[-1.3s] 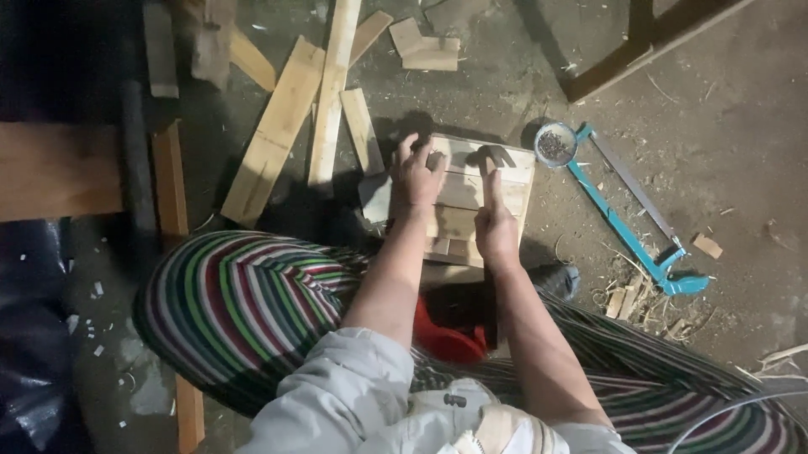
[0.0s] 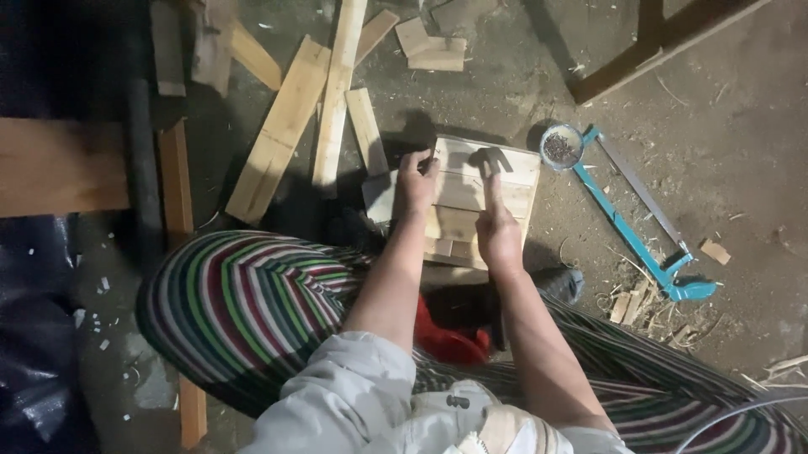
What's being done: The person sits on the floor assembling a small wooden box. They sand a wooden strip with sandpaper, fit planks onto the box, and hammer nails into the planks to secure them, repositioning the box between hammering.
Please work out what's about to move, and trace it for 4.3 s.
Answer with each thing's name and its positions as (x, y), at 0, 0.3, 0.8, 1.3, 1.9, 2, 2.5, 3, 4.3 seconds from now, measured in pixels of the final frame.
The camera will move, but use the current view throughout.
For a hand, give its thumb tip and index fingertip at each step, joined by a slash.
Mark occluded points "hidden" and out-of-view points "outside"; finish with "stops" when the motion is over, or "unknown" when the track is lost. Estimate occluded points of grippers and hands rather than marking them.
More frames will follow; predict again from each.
claw hammer with wooden handle: (491, 169) (460, 163) (477, 159) (485, 161) (498, 164) (480, 163) (467, 162) (502, 154) (548, 222)
left hand: (438, 164)/(429, 156) (434, 159)/(428, 153) (434, 152)/(428, 152) (436, 155)/(429, 152) (390, 148)/(391, 151) (393, 154)/(393, 154) (426, 161)/(423, 159) (411, 154)/(410, 159) (436, 119)/(425, 138)
right hand: (482, 217)/(495, 171) (454, 213)/(458, 170) (469, 209)/(478, 165) (467, 212)/(480, 169) (481, 214)/(498, 168) (469, 212)/(483, 166) (460, 212)/(468, 166) (477, 209)/(500, 162) (515, 237)/(521, 233)

